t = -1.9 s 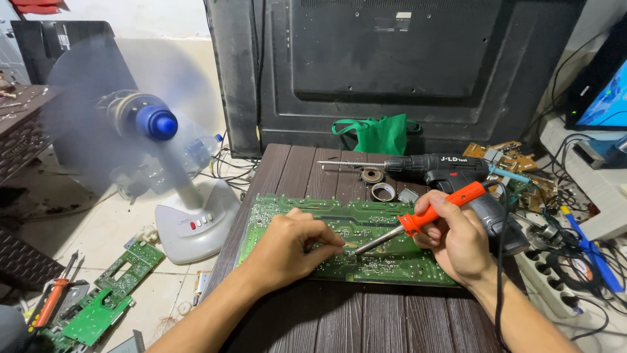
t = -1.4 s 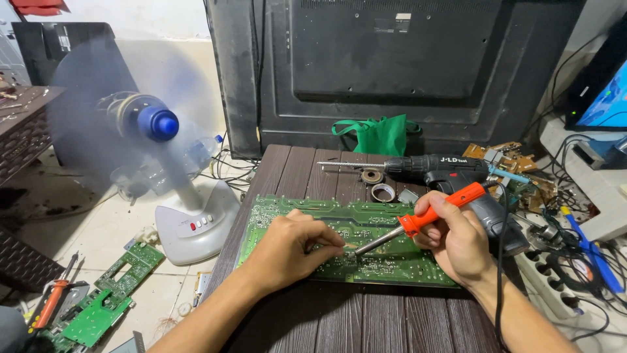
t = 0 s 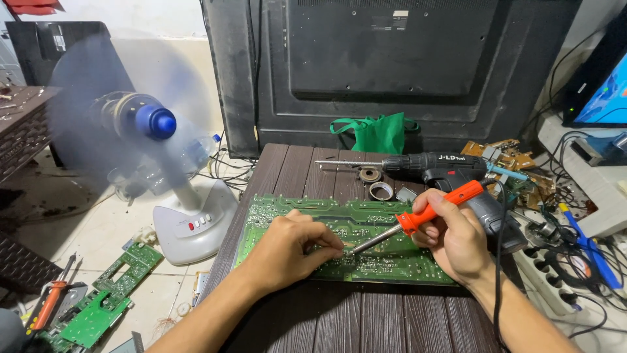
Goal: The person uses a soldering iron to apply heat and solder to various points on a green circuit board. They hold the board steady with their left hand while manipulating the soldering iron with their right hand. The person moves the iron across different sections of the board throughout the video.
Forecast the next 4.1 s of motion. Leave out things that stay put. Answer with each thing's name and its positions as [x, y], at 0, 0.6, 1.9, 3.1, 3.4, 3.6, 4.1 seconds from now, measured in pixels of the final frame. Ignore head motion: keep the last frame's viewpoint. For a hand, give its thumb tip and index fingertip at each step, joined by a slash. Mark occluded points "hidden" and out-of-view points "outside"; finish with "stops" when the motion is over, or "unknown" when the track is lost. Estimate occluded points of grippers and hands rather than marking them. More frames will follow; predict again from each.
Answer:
left hand: [342, 254]/[339, 252] [342, 258]/[336, 255] [337, 258]/[335, 255] [337, 267]/[333, 264] [343, 290]/[339, 286] [344, 316]/[349, 320] [340, 284]/[338, 276]

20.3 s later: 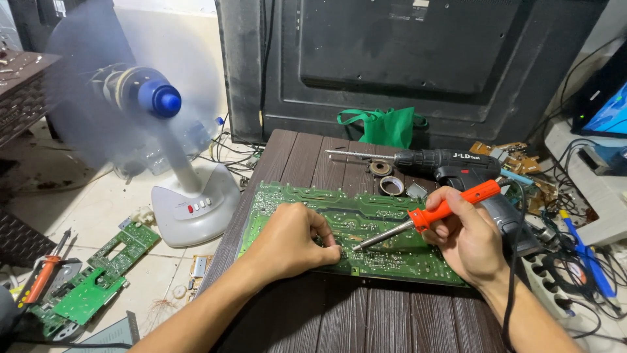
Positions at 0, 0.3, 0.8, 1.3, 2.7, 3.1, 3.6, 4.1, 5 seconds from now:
orange-handled soldering iron: [426, 216] [426, 216] [426, 216] [427, 215] [427, 216] [427, 211] [428, 211] [441, 203] [444, 203]
left hand: [338, 255]/[328, 252] [337, 255]/[328, 252] [337, 254]/[327, 251] [338, 255]/[328, 252] [339, 255]/[328, 252] [330, 252]/[327, 255] [335, 248]/[325, 254] [348, 223]/[340, 202] [348, 248]/[343, 247]
right hand: [452, 192]/[427, 205] [452, 191]/[429, 205] [453, 192]/[429, 204] [454, 191]/[430, 204] [454, 191]/[431, 204] [454, 190]/[433, 206] [454, 191]/[434, 207] [472, 185]/[446, 197] [473, 182]/[450, 197]

